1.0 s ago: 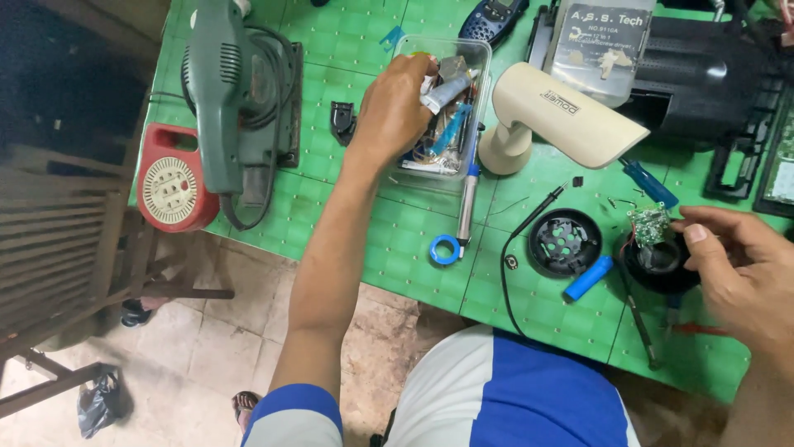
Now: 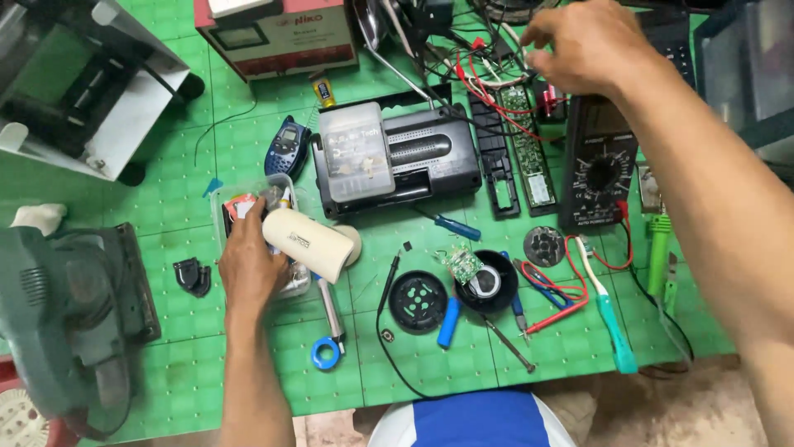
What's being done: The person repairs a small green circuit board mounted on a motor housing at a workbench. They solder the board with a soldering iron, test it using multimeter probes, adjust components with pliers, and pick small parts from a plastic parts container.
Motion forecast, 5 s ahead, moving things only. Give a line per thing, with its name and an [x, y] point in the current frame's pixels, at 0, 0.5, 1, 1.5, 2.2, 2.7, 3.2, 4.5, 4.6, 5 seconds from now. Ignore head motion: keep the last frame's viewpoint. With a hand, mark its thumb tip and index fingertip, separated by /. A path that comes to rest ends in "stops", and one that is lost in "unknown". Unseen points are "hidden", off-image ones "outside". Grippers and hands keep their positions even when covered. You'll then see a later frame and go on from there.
tangle of red and white clip leads: [496, 84] [474, 72] [494, 61] [487, 68] [498, 69] [506, 71] hidden hidden hidden hidden
left hand: [275, 255]/[261, 200] [284, 257]/[261, 202] [284, 257]/[262, 201] [284, 259]/[261, 201] [281, 257]/[262, 201] [274, 238]/[258, 224] [267, 233]/[258, 231] [201, 234]/[196, 221] [209, 240]/[209, 237] [256, 265]/[231, 240]
right hand: [527, 56]/[525, 41] [494, 84]/[473, 62] [500, 53]/[501, 49] [500, 57]/[490, 44] [458, 62]/[446, 72] unknown

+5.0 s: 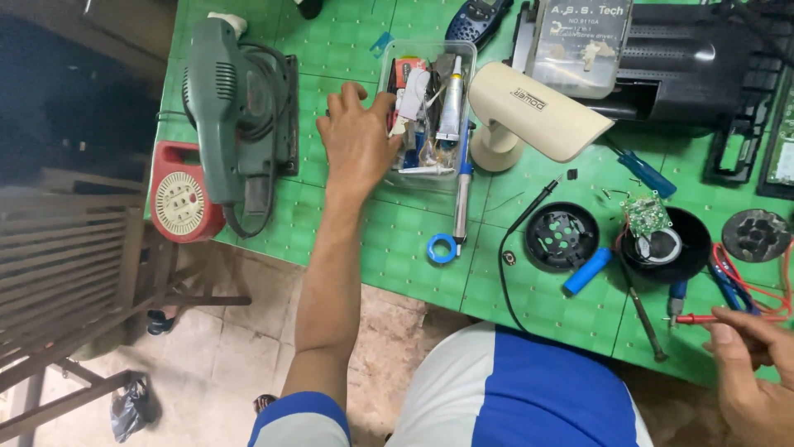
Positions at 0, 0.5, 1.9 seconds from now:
short thin white wire: [433, 98] [433, 98] [416, 166]
left hand: [399, 139]/[387, 103] [406, 100]/[405, 90] [396, 160]/[399, 160]
right hand: [724, 325]/[722, 307] [719, 328]/[718, 312] [521, 295]/[527, 266]

